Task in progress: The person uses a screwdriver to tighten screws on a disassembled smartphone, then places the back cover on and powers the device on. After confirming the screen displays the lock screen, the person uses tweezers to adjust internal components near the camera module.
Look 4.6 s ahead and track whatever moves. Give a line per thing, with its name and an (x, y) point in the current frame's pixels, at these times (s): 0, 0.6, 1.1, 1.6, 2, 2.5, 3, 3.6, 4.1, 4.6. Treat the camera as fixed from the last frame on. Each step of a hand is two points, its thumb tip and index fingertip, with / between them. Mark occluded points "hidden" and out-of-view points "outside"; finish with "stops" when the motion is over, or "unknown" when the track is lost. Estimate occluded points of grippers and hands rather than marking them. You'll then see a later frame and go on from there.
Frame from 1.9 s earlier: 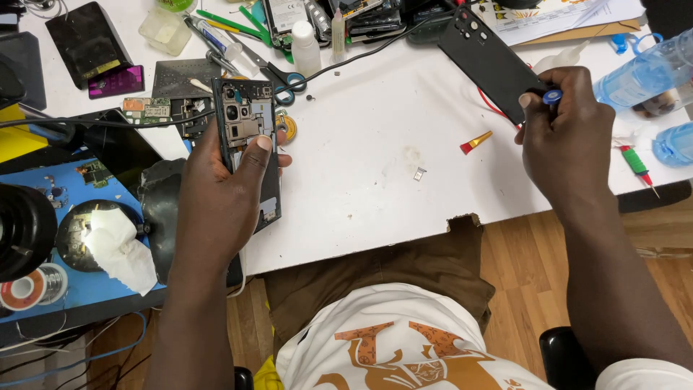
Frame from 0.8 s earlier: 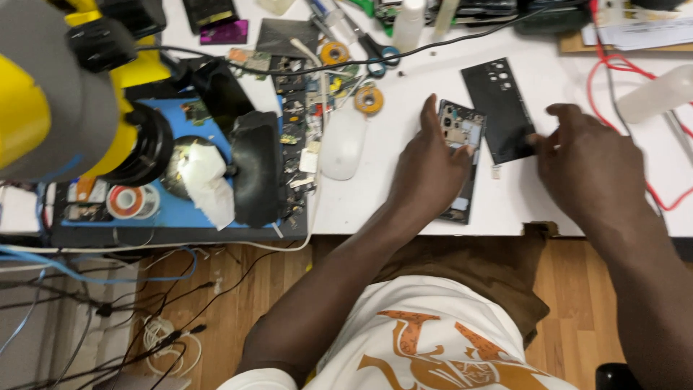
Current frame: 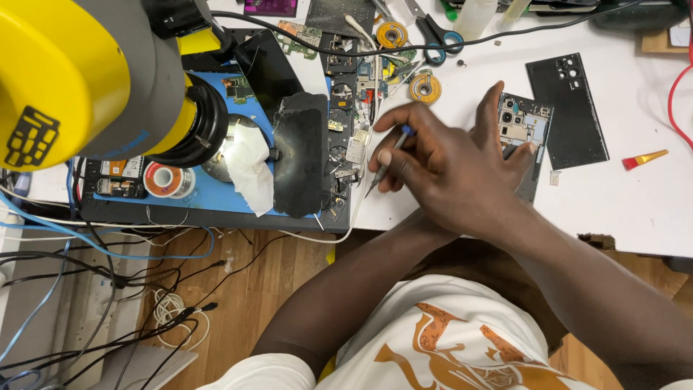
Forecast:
blue-capped precision screwdriver: (389, 160) (372, 165) (366, 177) (371, 173) (365, 178) (366, 178) (365, 167) (362, 173) (366, 156) (349, 154)
right hand: (381, 151)/(379, 135) (373, 158)/(367, 161) (370, 174)/(355, 177) (368, 169)/(363, 166) (366, 174)/(358, 175) (373, 174)/(359, 170) (376, 170)/(362, 162) (366, 173)/(355, 167) (372, 154)/(366, 142) (342, 165)/(332, 160)

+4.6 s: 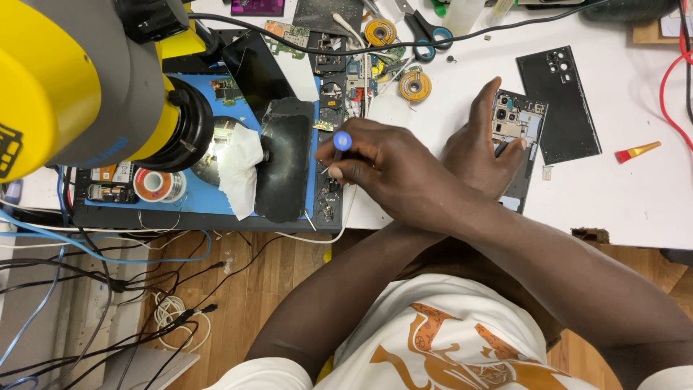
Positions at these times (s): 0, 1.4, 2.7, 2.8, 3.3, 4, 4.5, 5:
blue-capped precision screwdriver: (338, 155) (360, 126) (356, 149) (355, 134) (356, 135) (352, 155) (344, 149) (309, 175)
right hand: (332, 166)/(321, 162) (356, 137)/(346, 125) (357, 159)/(355, 157) (354, 143)/(350, 136) (350, 149)/(349, 116) (343, 170)/(348, 148) (335, 162)/(337, 143) (304, 190)/(324, 179)

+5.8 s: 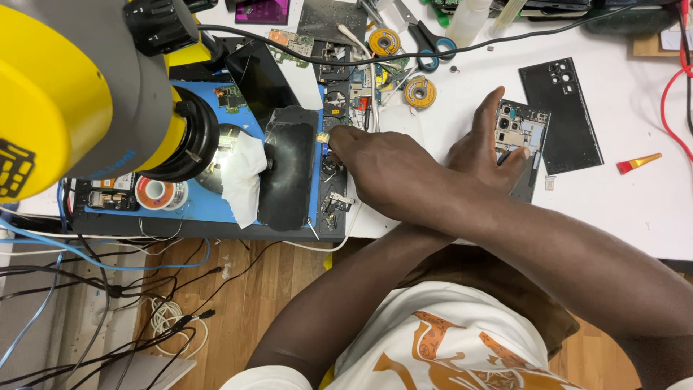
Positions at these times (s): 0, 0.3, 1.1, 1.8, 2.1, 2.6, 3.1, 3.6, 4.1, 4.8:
disassembled black smartphone: (515, 159) (517, 156) (516, 162) (519, 170) (528, 156) (539, 154) (537, 155) (537, 155) (537, 159) (532, 162)
blue-capped precision screwdriver: (328, 152) (351, 121) (364, 65) (423, 43) (644, 101) (631, 127) (631, 128) (637, 130) (595, 136) (576, 132)
left hand: (516, 159)/(502, 113) (502, 166)/(492, 151) (519, 148)/(514, 93) (497, 147)/(505, 142) (535, 142)/(540, 107) (560, 146)/(561, 138) (558, 144)/(562, 134) (556, 143)/(562, 135) (555, 151)/(524, 74) (543, 155)/(528, 86)
right hand: (360, 156)/(340, 153) (351, 126)/(338, 122) (360, 63)/(366, 55) (411, 44)/(425, 14) (635, 99)/outside (628, 131)/(676, 93) (626, 132)/(674, 96) (625, 135)/(680, 100) (594, 146)/(637, 111) (562, 146)/(597, 91)

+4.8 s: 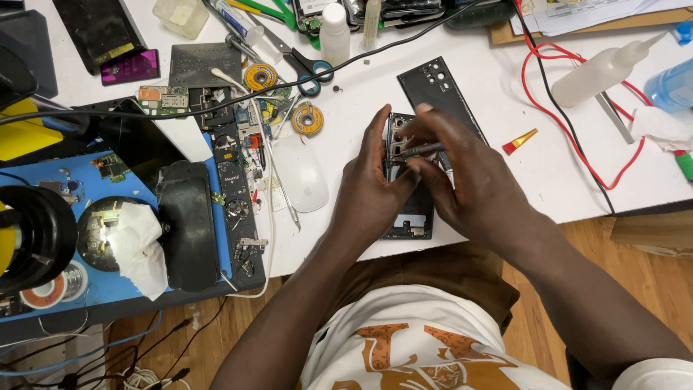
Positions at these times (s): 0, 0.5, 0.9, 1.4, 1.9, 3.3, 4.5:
disassembled black smartphone: (408, 177) (410, 179) (408, 179) (409, 180) (399, 159) (389, 164) (373, 151)
blue-capped precision screwdriver: (424, 149) (416, 159) (399, 172) (375, 191) (350, 210) (238, 204) (238, 204)
left hand: (414, 169)/(387, 106) (417, 171)/(389, 106) (406, 175)/(399, 124) (408, 173)/(393, 123) (406, 153)/(375, 118) (362, 130)/(408, 118) (331, 123)/(399, 105)
right hand: (417, 164)/(423, 113) (397, 161)/(425, 159) (390, 163)/(422, 161) (398, 159)/(397, 164) (363, 227)/(342, 217) (410, 252)/(416, 251) (423, 213)/(427, 200)

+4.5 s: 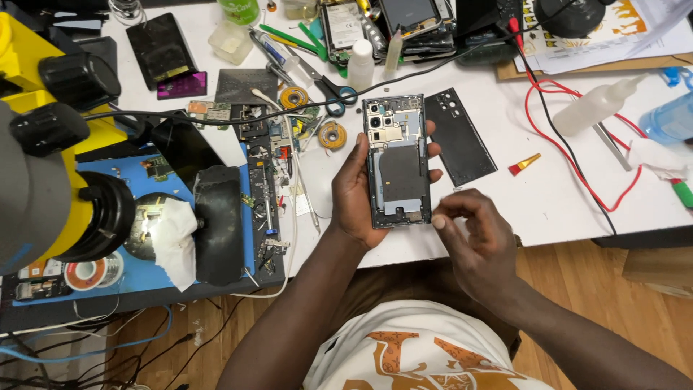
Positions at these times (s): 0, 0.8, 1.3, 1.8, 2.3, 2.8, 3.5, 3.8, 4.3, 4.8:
disassembled black smartphone: (397, 161) (419, 173) (450, 149) (450, 151) (414, 161) (447, 165) (449, 167) (450, 167) (452, 167) (411, 163)
left hand: (363, 135)/(421, 123) (387, 141)/(450, 140) (439, 198)/(432, 123) (435, 204)/(433, 129) (375, 134)/(440, 134) (454, 183)/(418, 129) (451, 184)/(429, 135) (451, 182)/(430, 133) (454, 183)/(437, 133) (369, 133)/(441, 137)
right hand: (440, 218)/(444, 208) (414, 215)/(409, 192) (439, 189)/(437, 182) (446, 192)/(438, 182) (448, 218)/(449, 205) (461, 203)/(452, 164) (468, 197)/(451, 159) (468, 197)/(453, 157) (470, 196)/(455, 158) (464, 230)/(453, 211)

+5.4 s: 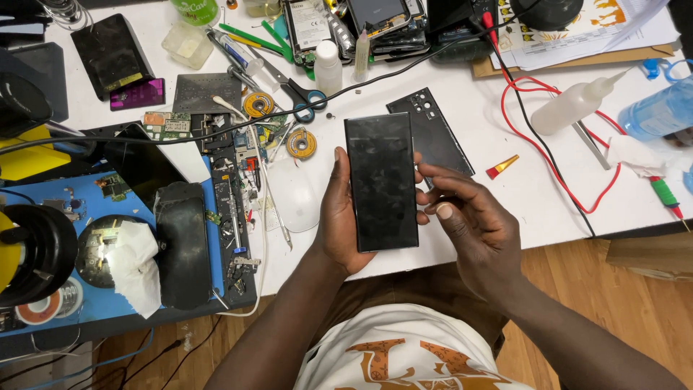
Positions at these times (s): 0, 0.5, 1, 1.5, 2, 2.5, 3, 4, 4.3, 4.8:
right hand: (442, 210)/(435, 185) (433, 211)/(426, 194) (439, 216)/(422, 212) (440, 215)/(422, 215) (437, 216)/(419, 218) stops

